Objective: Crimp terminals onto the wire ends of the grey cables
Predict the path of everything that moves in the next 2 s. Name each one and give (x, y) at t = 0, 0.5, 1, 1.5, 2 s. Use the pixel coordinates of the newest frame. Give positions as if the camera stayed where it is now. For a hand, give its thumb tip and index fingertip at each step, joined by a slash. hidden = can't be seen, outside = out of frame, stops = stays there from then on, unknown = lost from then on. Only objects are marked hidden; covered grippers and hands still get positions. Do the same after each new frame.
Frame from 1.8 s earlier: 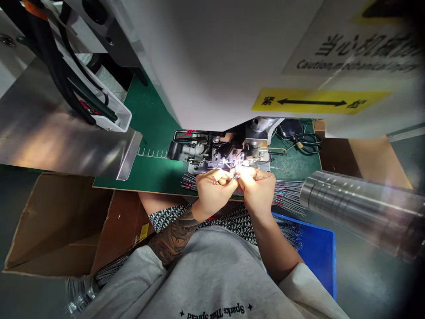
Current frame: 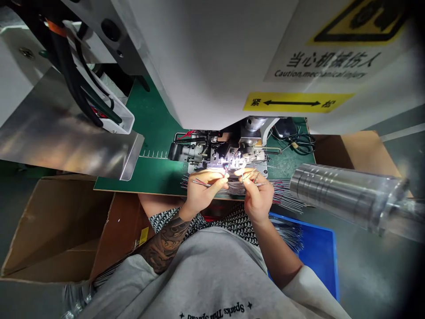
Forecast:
left hand: (228, 179)/(228, 184) (228, 180)/(226, 182) (235, 188)/(232, 192) (231, 184)/(227, 187) (232, 186)/(225, 190)
right hand: (244, 180)/(241, 183) (231, 177)/(235, 184) (229, 175)/(231, 178) (234, 171)/(237, 182) (234, 174)/(232, 175)

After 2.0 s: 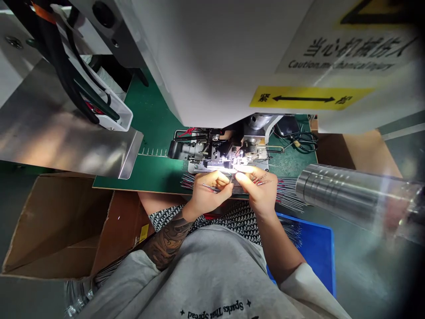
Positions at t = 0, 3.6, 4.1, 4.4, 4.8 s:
right hand: (235, 172)/(233, 173) (235, 166)/(244, 188) (233, 163)/(245, 185) (234, 164)/(243, 187) (242, 177)/(239, 178)

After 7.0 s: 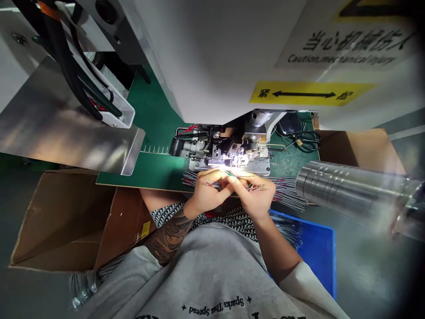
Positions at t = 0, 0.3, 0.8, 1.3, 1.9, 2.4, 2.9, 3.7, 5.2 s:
bunch of grey cables with coloured wire ends: (231, 179) (233, 179) (229, 177) (231, 175) (232, 183) (232, 173) (235, 172) stops
left hand: (235, 182)/(227, 187) (223, 184)/(222, 178) (234, 182)/(222, 185) (229, 180)/(224, 182) (234, 187)/(228, 192) (228, 181)/(226, 183) unknown
right hand: (229, 176)/(233, 185) (245, 171)/(241, 176) (231, 172)/(235, 182) (233, 170)/(235, 180) (230, 175)/(234, 182) (233, 170)/(238, 184) (235, 164)/(237, 181) (235, 162)/(238, 178) (236, 163)/(242, 184)

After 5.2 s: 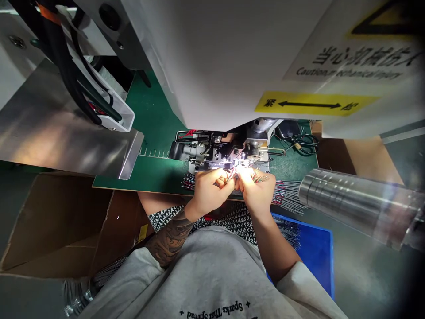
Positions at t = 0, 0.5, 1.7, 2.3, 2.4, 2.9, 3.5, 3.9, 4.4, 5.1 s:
left hand: (232, 178)/(220, 189) (233, 182)/(221, 190) (236, 184)/(235, 187) (230, 180)/(223, 189) (230, 180)/(223, 189) (231, 180)/(222, 187) (234, 178)/(223, 188) (235, 178)/(220, 190) (235, 178)/(220, 189) (234, 184)/(227, 189)
right hand: (236, 167)/(242, 188) (237, 171)/(240, 192) (240, 178)/(241, 193) (237, 173)/(239, 191) (237, 171)/(238, 187) (237, 172)/(238, 188) (238, 167)/(239, 180) (238, 166)/(240, 180) (238, 166)/(239, 180) (239, 176)/(238, 188)

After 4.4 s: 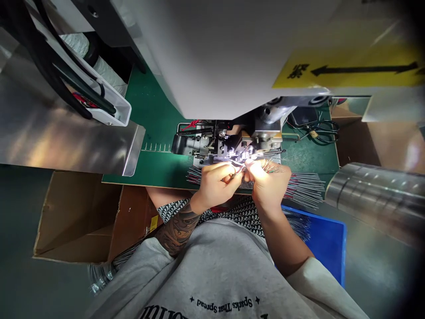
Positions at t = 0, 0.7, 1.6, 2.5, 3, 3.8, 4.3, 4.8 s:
bunch of grey cables with coloured wire ends: (244, 167) (245, 177) (244, 173) (241, 171) (236, 175) (238, 180) stops
left hand: (242, 172)/(227, 184) (241, 179)/(234, 184) (243, 175)/(233, 183) (243, 173)/(232, 182) (242, 177)/(226, 184) (240, 189)/(234, 187) (242, 190)/(240, 185) (241, 190)/(237, 187)
right hand: (246, 159)/(247, 174) (246, 170)/(246, 183) (247, 169)/(247, 164) (241, 163)/(239, 167) (237, 173)/(235, 168) (239, 173)/(242, 190) (240, 173)/(246, 190) (241, 174)/(246, 189)

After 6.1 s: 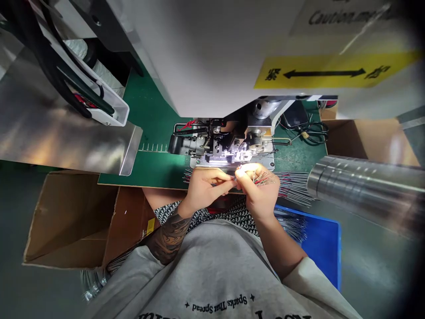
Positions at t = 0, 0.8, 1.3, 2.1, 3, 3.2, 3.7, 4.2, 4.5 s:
bunch of grey cables with coloured wire ends: (236, 178) (234, 171) (234, 173) (240, 168) (237, 168) (238, 172) (238, 171) (238, 167) (239, 167)
left hand: (238, 184)/(233, 184) (234, 178)/(228, 179) (233, 175)/(225, 177) (235, 174)/(235, 173) (234, 172)/(234, 171) (237, 175)/(237, 177) (238, 175)/(234, 178) stops
right hand: (235, 171)/(238, 173) (236, 165)/(239, 176) (234, 172)/(237, 176) (241, 159)/(243, 177) (239, 158)/(242, 179) (241, 167)/(244, 189) (241, 163)/(245, 186) (238, 157)/(244, 177) (238, 157)/(245, 177)

